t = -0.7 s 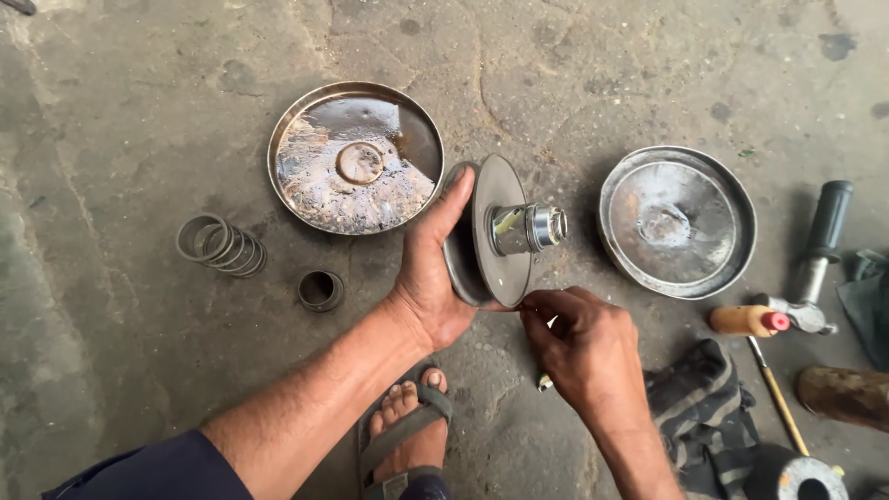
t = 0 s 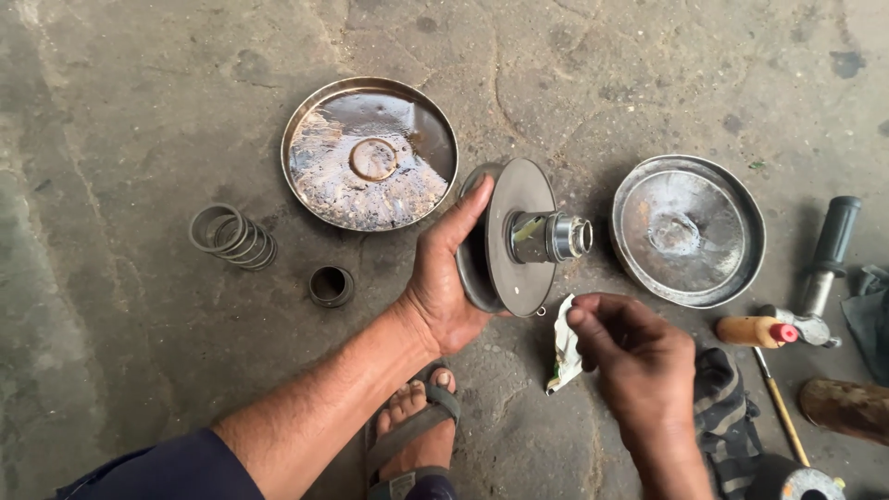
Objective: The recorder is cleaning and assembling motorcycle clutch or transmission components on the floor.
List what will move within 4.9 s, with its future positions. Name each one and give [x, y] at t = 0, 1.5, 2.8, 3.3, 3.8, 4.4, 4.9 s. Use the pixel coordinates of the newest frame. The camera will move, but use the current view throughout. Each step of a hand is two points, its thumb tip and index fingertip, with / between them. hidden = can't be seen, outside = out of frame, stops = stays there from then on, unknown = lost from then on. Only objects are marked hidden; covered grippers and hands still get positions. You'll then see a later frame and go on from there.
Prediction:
metal clutch pulley assembly: [520, 237] [526, 252] [535, 266] stops
left hand: [475, 178]/[532, 191] [538, 227]/[529, 185] [565, 255]/[545, 204] [574, 262]/[548, 203] [571, 256]/[546, 201] [574, 266]/[549, 202] [565, 269]/[537, 202]
right hand: [573, 315]/[577, 301] [596, 327]/[603, 310] [563, 292]/[571, 267] [564, 299]/[573, 267] [562, 286]/[568, 265] [567, 296]/[580, 263] [561, 291]/[570, 260]

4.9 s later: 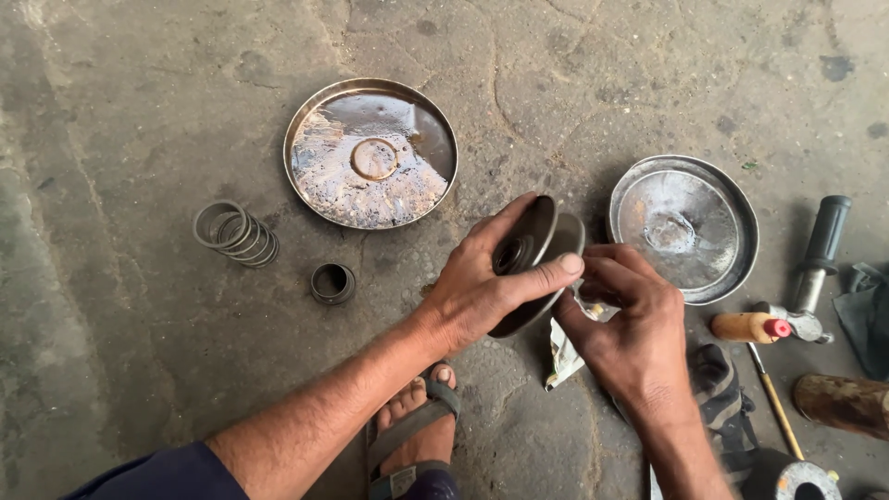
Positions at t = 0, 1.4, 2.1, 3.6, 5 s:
metal clutch pulley assembly: [536, 264] [540, 262] [533, 254] [543, 282] [517, 267]
left hand: [568, 268]/[538, 203] [574, 273]/[531, 195] [567, 262]/[527, 187] [553, 231]/[542, 211] [479, 173]/[555, 235]
right hand: [562, 291]/[570, 260] [564, 291]/[579, 278] [555, 276]/[569, 273] [501, 364]/[591, 211] [613, 316]/[542, 282]

